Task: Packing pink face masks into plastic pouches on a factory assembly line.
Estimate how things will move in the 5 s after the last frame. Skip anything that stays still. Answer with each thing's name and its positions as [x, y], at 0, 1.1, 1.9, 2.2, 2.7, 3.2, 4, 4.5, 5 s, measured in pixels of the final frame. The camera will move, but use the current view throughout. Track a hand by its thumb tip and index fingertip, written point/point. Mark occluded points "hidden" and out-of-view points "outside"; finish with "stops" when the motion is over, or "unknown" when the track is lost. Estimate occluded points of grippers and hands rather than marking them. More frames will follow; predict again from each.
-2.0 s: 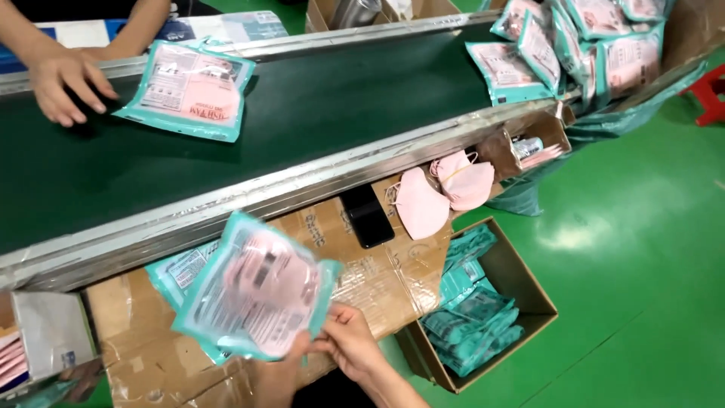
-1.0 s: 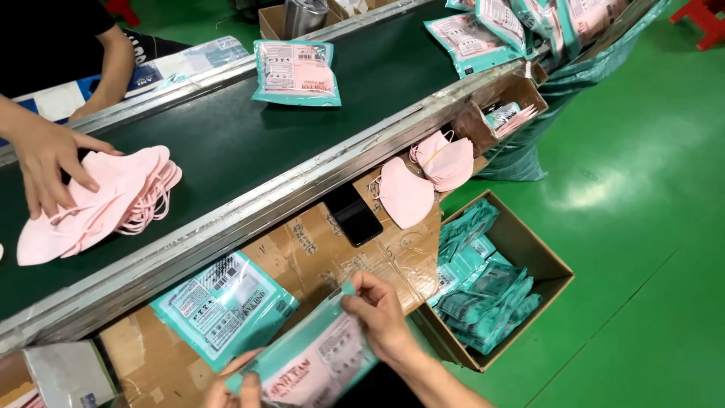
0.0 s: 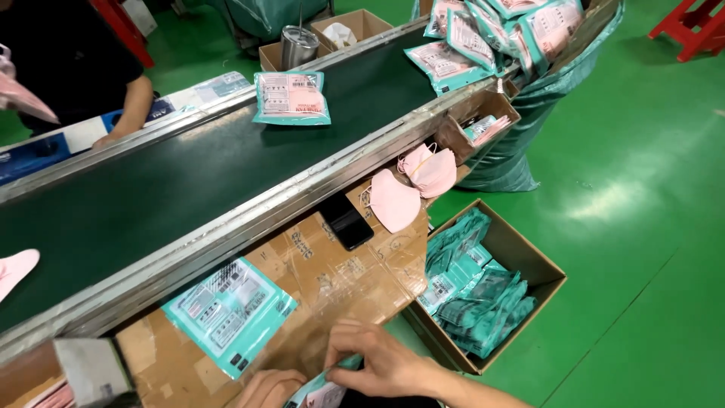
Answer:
teal plastic pouch: [322, 388] [381, 368] outside outside hidden hidden hidden hidden hidden
stack of pink masks: [325, 397] [378, 383] outside outside hidden hidden hidden hidden hidden
filled teal mask pouch: [291, 99] [291, 99] outside outside [495, 4] hidden hidden hidden hidden
filled teal mask pouch: [444, 66] [444, 66] [417, 9] hidden hidden hidden hidden hidden hidden
pile of filled mask pouches: [510, 32] [510, 32] [510, 32] outside outside outside outside [477, 31] [477, 31]
left hand: [300, 396]/[296, 387] [314, 360]/[314, 350] outside outside [517, 3]/outside outside [519, 24]/[511, 30] [457, 35]/[460, 31] [434, 70]/[437, 65]
right hand: [330, 378]/[335, 368] [422, 367]/[400, 332] outside outside [531, 13]/[538, 7] outside outside outside [550, 35]/[539, 30]

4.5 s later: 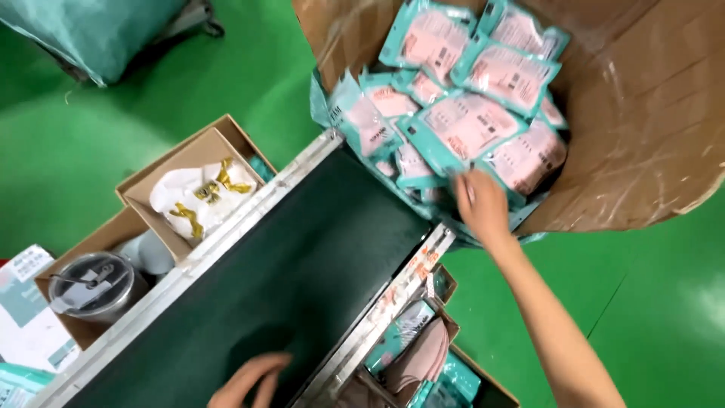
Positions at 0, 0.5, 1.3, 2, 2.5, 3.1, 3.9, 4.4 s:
left hand: [277, 370]/[284, 355] outside outside outside outside outside outside outside
right hand: [454, 186]/[454, 181] [476, 339]/[454, 313] outside outside outside outside outside outside

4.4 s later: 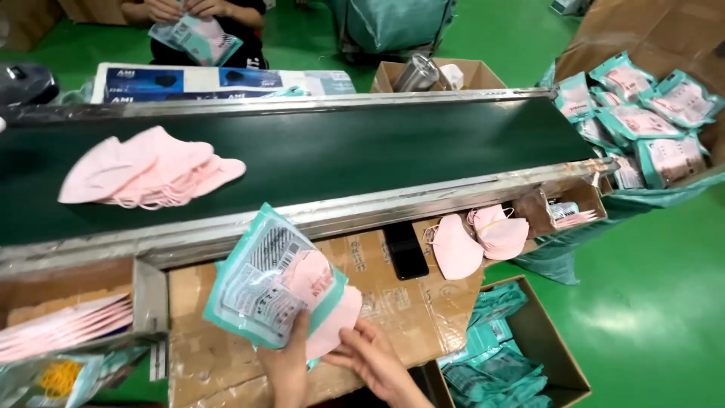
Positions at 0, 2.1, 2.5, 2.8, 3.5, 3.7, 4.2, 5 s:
teal plastic pouch: [275, 281] [540, 172] hidden hidden hidden hidden hidden hidden
stack of pink masks: [323, 300] [548, 175] hidden hidden hidden hidden hidden hidden
stack of pink masks: [149, 170] [227, 163] [365, 249] [401, 310] [390, 322] [391, 321] [401, 307] [340, 342]
teal plastic pouch: [289, 312] [289, 312] [289, 312] [289, 312] [289, 312] [289, 312] [289, 308] [281, 296]
left hand: [310, 320]/[296, 309] [275, 200]/[244, 158] [366, 256]/[378, 240] [387, 350]/[349, 272] [387, 356]/[365, 286] [387, 348]/[361, 282] [354, 339]/[343, 311] [304, 326]/[306, 308]
right hand: [352, 328]/[343, 317] [532, 241]/[531, 214] [412, 281]/[422, 244] [399, 333]/[411, 289] [389, 342]/[412, 276] [385, 338]/[412, 276] [419, 316]/[417, 302] [346, 321]/[344, 316]

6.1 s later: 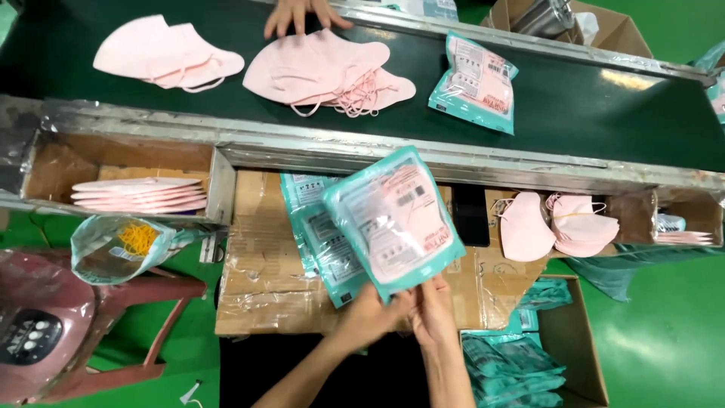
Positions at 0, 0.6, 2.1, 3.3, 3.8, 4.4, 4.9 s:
stack of pink masks: [406, 224] hidden [672, 201] hidden hidden hidden hidden
teal plastic pouch: [393, 221] [402, 282] [676, 204] hidden hidden hidden hidden
stack of empty teal pouches: [317, 227] [317, 227] [348, 232] [316, 214] [320, 228] stops
stack of pink masks: [164, 54] [164, 54] [164, 54] [164, 54] [164, 54] [264, 58] [442, 209]
teal plastic pouch: [338, 255] [338, 255] [362, 243] [322, 210] [330, 223] stops
left hand: [410, 301]/[410, 290] [416, 278]/[420, 264] [364, 289]/[363, 264] [313, 240]/[294, 214] [330, 286]/[299, 248] [314, 145]/[281, 87] [429, 212]/[455, 192]
right hand: [420, 268]/[408, 260] [434, 289]/[438, 277] [608, 266]/[605, 258] [356, 218]/[370, 188] [363, 251]/[382, 219] [406, 238]/[400, 226] [462, 249]/[495, 215]

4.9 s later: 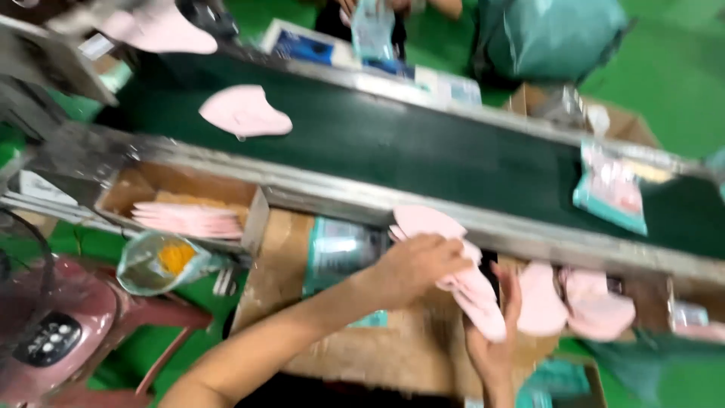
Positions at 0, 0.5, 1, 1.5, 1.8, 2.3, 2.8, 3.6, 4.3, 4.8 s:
stack of pink masks: [453, 266] [440, 328] [451, 322] [375, 308] [385, 325] [408, 322] [394, 304] [401, 347] [405, 358] [411, 365]
teal plastic pouch: [346, 258] [346, 258] [346, 258] [352, 251] [359, 260] [409, 268] [379, 250] [417, 331] [417, 343] [424, 348]
left hand: [439, 267]/[466, 251] [424, 361]/[414, 281] [401, 331]/[407, 298] [358, 291]/[366, 275] [358, 295]/[367, 285] [360, 302]/[356, 273] [378, 306]/[377, 292] [399, 306]/[400, 294] [399, 312]/[401, 305] [422, 335]/[420, 326]
right hand: [469, 308]/[503, 279] [433, 343]/[470, 302] [470, 333]/[471, 317] [394, 294]/[401, 282] [398, 306]/[398, 298] [420, 311]/[429, 297] [412, 333]/[402, 320] [467, 326]/[483, 312] [467, 329]/[462, 327] [439, 337]/[442, 339]

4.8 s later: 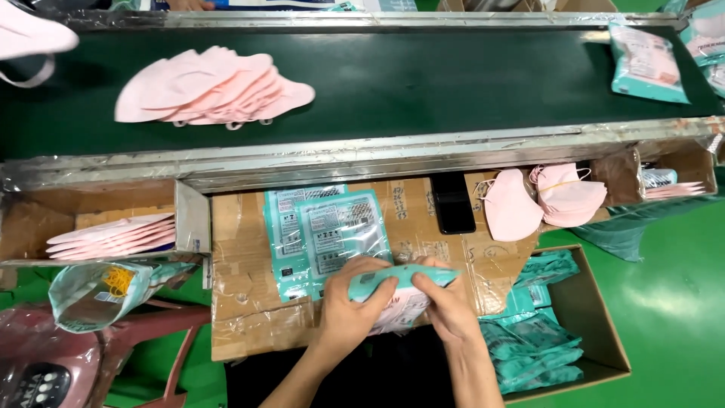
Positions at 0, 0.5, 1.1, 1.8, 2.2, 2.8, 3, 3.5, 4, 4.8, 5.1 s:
teal plastic pouch: [399, 295] [696, 136] hidden hidden hidden hidden hidden hidden hidden hidden hidden
stack of pink masks: [213, 90] [258, 85] [430, 256] [429, 276] [445, 256] [382, 286] [378, 290] [390, 269] [388, 233] [405, 284] hidden
teal plastic pouch: [344, 236] [344, 236] [344, 236] [344, 236] [336, 236] [331, 232] [341, 229] [355, 237] [384, 230] [411, 272] [407, 275]
left hand: [394, 283]/[391, 275] [316, 133]/[275, 75] [405, 254]/[425, 230] [425, 299]/[398, 232] [384, 283]/[378, 257] [350, 272]/[357, 259] [361, 270]/[363, 260] [379, 275]/[371, 257] [430, 349]/[434, 339] [361, 274]/[365, 258] [367, 276]/[367, 262]
right hand: [416, 277]/[421, 277] [670, 215]/[666, 188] [442, 255]/[462, 214] [415, 295]/[448, 238] [466, 264]/[472, 246] [398, 270]/[393, 266] [393, 276]/[401, 267] [409, 255]/[417, 240] [417, 266]/[415, 256] [447, 250]/[447, 244] [441, 245]/[440, 246]

